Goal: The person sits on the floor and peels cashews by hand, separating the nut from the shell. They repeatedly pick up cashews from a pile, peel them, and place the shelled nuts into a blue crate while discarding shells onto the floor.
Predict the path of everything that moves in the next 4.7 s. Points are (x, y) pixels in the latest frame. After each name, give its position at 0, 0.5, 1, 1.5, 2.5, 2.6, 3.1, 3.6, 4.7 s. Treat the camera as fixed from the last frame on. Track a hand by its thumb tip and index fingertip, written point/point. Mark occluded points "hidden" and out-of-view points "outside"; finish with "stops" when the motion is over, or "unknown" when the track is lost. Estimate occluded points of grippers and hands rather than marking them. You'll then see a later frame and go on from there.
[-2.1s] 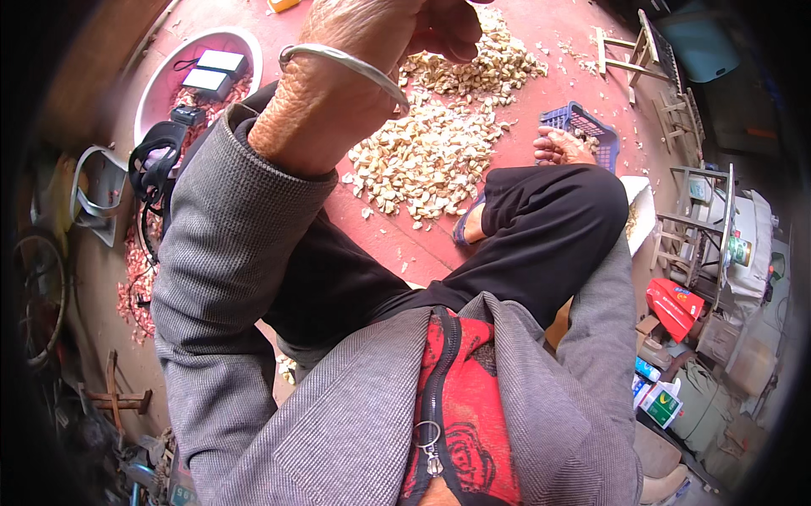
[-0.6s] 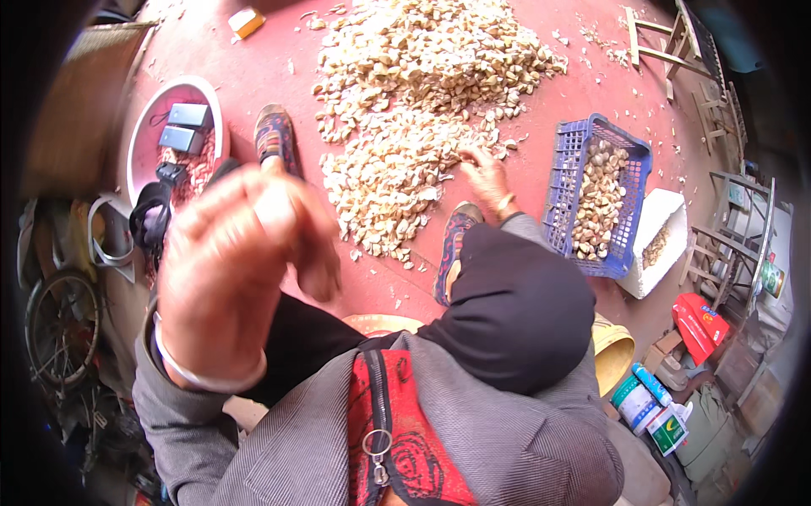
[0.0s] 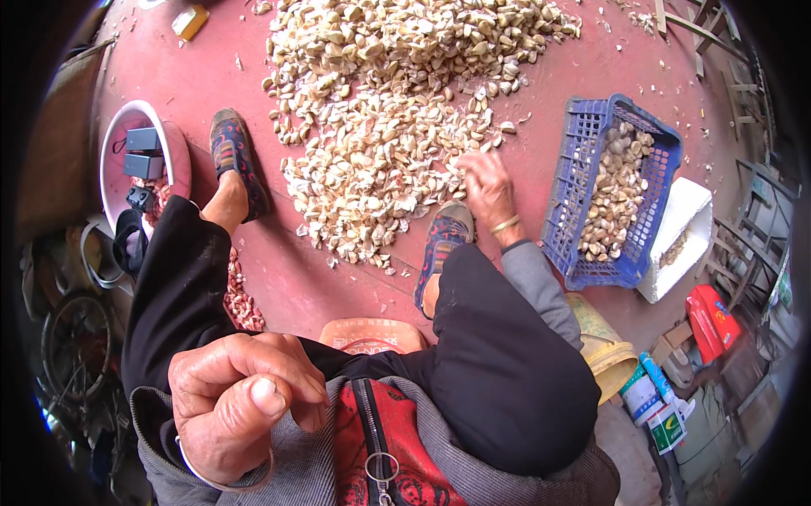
left hand: (275, 391)/(308, 391) (331, 359)/(346, 379) (335, 359)/(358, 368) (311, 305)/(330, 324) (376, 259)/(392, 266) stops
right hand: (470, 172)/(462, 164) (470, 129)/(473, 121) (491, 138)/(488, 135) (492, 143)/(482, 135) (436, 131)/(436, 125) (426, 130)/(426, 124) (432, 138)/(434, 136) (435, 155)/(433, 146) (462, 149)/(468, 124)

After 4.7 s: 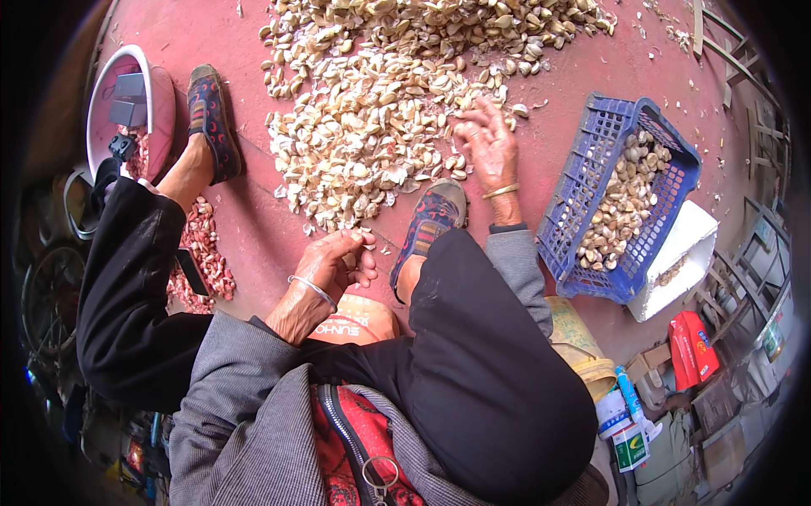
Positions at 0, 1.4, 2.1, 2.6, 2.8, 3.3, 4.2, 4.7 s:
pale garlic clove: hidden hidden hidden (436, 135) (435, 139) (356, 257) hidden hidden
right hand: (466, 126)/(477, 100) (461, 109)/(454, 100) (435, 131)/(438, 124) (445, 135)/(441, 130) (446, 141)/(437, 134) (370, 254)/(357, 245) (416, 158)/(415, 149) (368, 256)/(362, 250)

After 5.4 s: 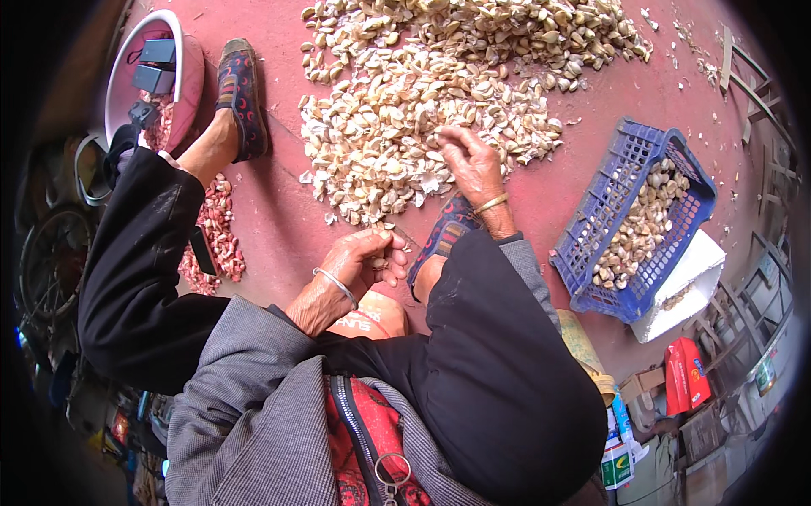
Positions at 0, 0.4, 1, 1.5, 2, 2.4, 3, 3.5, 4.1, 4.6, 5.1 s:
pale garlic clove: hidden hidden hidden hidden (432, 174) (375, 262) hidden hidden hidden hidden hidden
right hand: (449, 145)/(443, 130) (430, 126)/(426, 112) (434, 163)/(439, 152) (436, 168)/(437, 161) (430, 178)/(432, 174) (388, 265)/(391, 252) (496, 175)/(498, 171) (407, 148)/(401, 136) (450, 132)/(446, 122) (478, 143)/(471, 138) (429, 154)/(431, 142)

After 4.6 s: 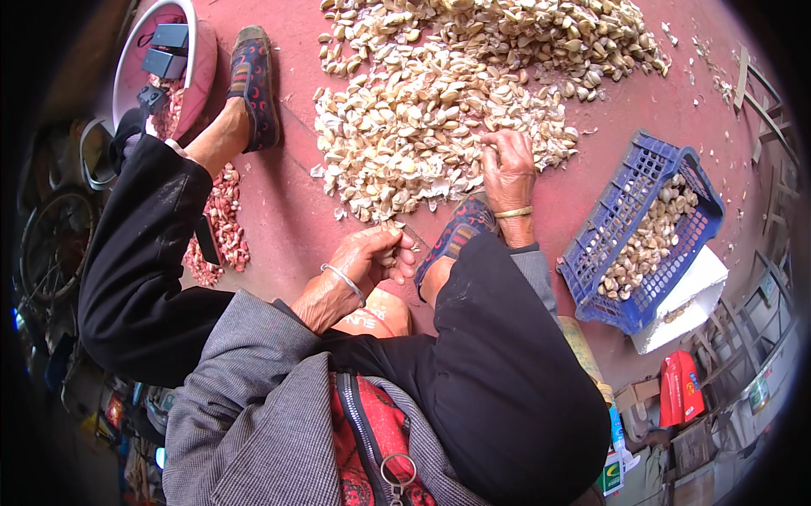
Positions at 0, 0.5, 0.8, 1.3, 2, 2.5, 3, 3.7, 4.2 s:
pale garlic clove: hidden hidden hidden (427, 172) (393, 240) (402, 235) hidden hidden hidden
right hand: (494, 147)/(488, 141) (444, 155)/(446, 143) (440, 154)/(445, 143) (433, 184)/(435, 178) (405, 247)/(404, 233) (410, 236)/(409, 236) (453, 151)/(452, 140) (475, 118)/(469, 100) (468, 145)/(465, 128)

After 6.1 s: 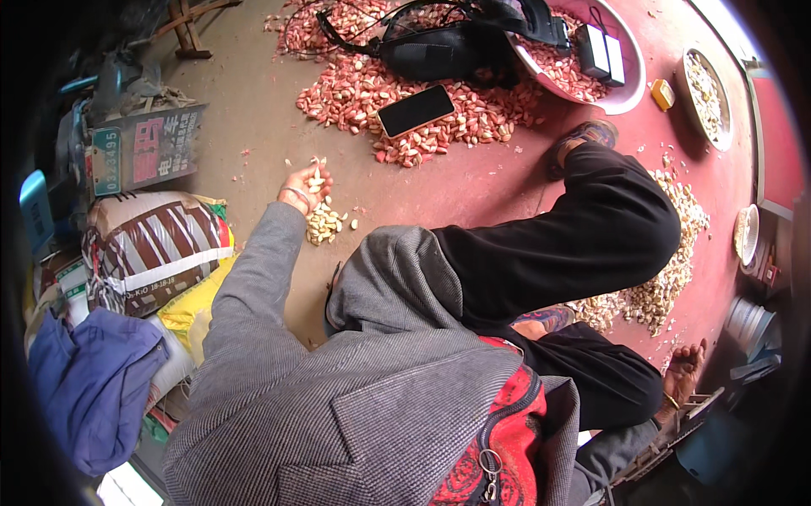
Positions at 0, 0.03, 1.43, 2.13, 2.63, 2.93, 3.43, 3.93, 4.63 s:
left hand: (314, 161)/(321, 162) (313, 171)/(319, 172) (289, 219)/(297, 221) (365, 132)/(366, 133) (448, 86)/(450, 91) (613, 104)/(611, 107) (620, 190)/(616, 192) (599, 213)/(594, 212) (593, 227)/(585, 220)
right hand: (699, 353)/(702, 337) (698, 351)/(701, 335) (695, 350)/(696, 336) (672, 382)/(673, 368) (661, 397)/(661, 383) (655, 381)/(652, 369) (635, 327)/(628, 321) (613, 221)/(624, 208) (601, 226)/(604, 218)

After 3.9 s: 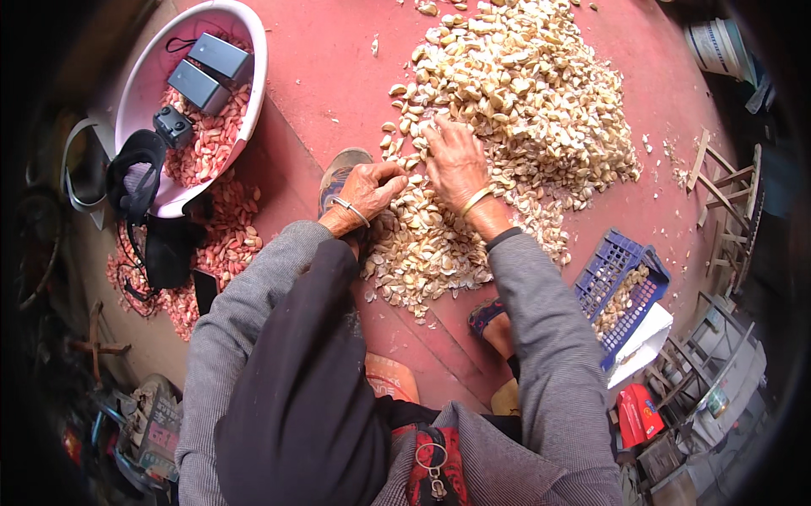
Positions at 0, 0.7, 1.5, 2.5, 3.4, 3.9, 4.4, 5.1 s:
garlic clove with papery skin: hidden (422, 193) (415, 158) hidden hidden hidden hidden hidden
left hand: (404, 182)/(403, 182) (417, 201)/(404, 199) (408, 170)/(407, 185) (417, 228)/(425, 232) (418, 236)/(423, 245) (419, 227)/(426, 237) (420, 196)/(426, 218) (410, 254)/(413, 263)
right hand: (434, 161)/(428, 135) (428, 183)/(422, 172) (424, 161)/(424, 149) (443, 162)/(435, 152) (390, 152)/(403, 149) (397, 158)/(402, 155) (428, 208)/(432, 202) (456, 171)/(448, 156)

